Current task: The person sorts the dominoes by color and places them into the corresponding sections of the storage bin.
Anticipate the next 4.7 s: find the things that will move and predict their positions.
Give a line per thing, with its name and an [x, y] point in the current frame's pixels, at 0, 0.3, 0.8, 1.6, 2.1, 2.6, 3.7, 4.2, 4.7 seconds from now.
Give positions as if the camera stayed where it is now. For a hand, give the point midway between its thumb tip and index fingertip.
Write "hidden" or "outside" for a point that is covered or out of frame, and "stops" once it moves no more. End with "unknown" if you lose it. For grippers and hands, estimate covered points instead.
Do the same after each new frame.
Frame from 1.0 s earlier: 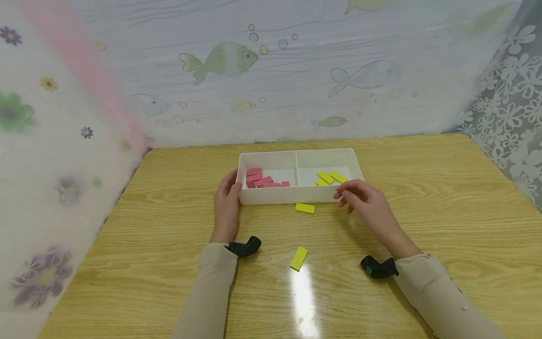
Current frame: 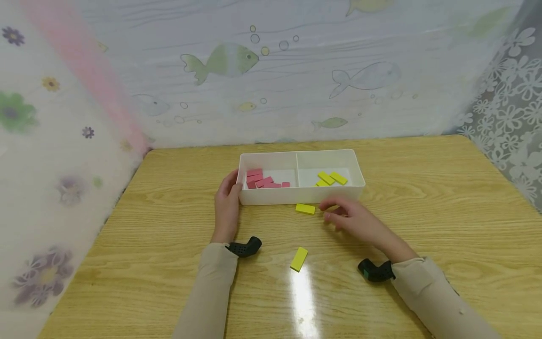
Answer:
yellow domino: [306, 209] [306, 209] [306, 209] [305, 208] [305, 211] [305, 211] [309, 214] [308, 222] [312, 224]
right hand: [319, 212] [316, 214] [308, 225] [304, 231] [305, 228] [307, 226] [309, 231] [310, 232] [312, 225]

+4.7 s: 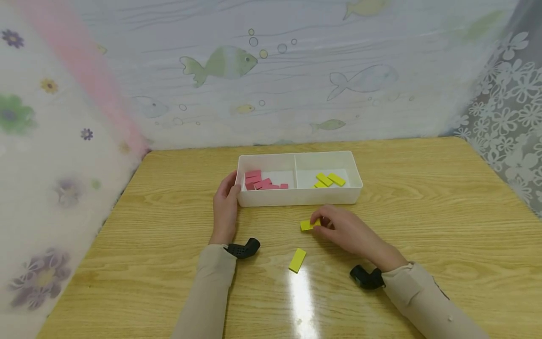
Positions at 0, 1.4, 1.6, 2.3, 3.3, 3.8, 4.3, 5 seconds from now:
yellow domino: [310, 225] [319, 212] [320, 211] [323, 208] [326, 204] stops
right hand: [311, 226] [319, 209] [320, 208] [323, 207] [324, 201] stops

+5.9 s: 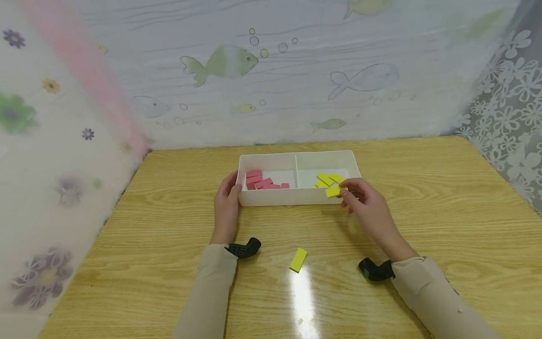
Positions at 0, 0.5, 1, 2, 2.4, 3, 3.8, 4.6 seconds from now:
yellow domino: [335, 191] [338, 187] [343, 180] [325, 184] stops
right hand: [338, 188] [342, 186] [346, 183] [334, 193] [338, 189] [329, 199] [308, 231] [302, 240]

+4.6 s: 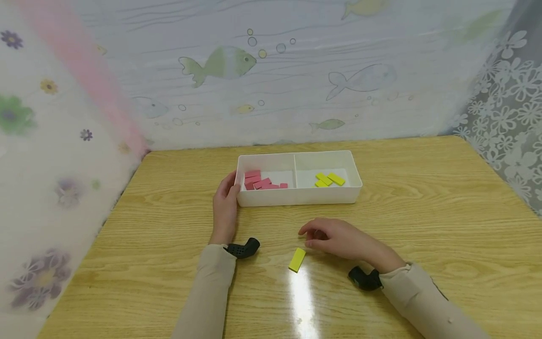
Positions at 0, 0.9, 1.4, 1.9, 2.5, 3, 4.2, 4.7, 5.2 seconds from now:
right hand: [300, 239] [297, 244] [296, 246] [294, 250] [293, 256] [295, 262] [298, 256] [300, 255] [298, 249]

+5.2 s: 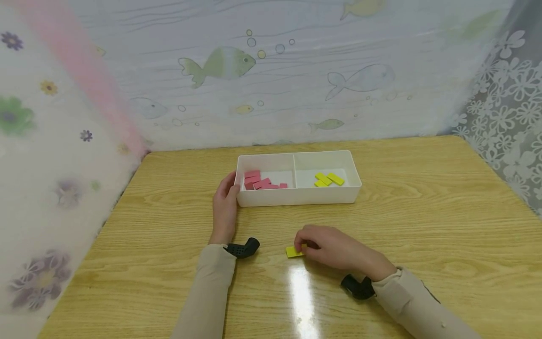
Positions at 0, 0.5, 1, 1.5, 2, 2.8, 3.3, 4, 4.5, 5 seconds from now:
yellow domino: [296, 251] [300, 239] [304, 222] [311, 209] [321, 197] [336, 185] [338, 181] [341, 177] stops
right hand: [298, 249] [298, 239] [304, 226] [312, 213] [323, 200] [337, 189] [341, 187] stops

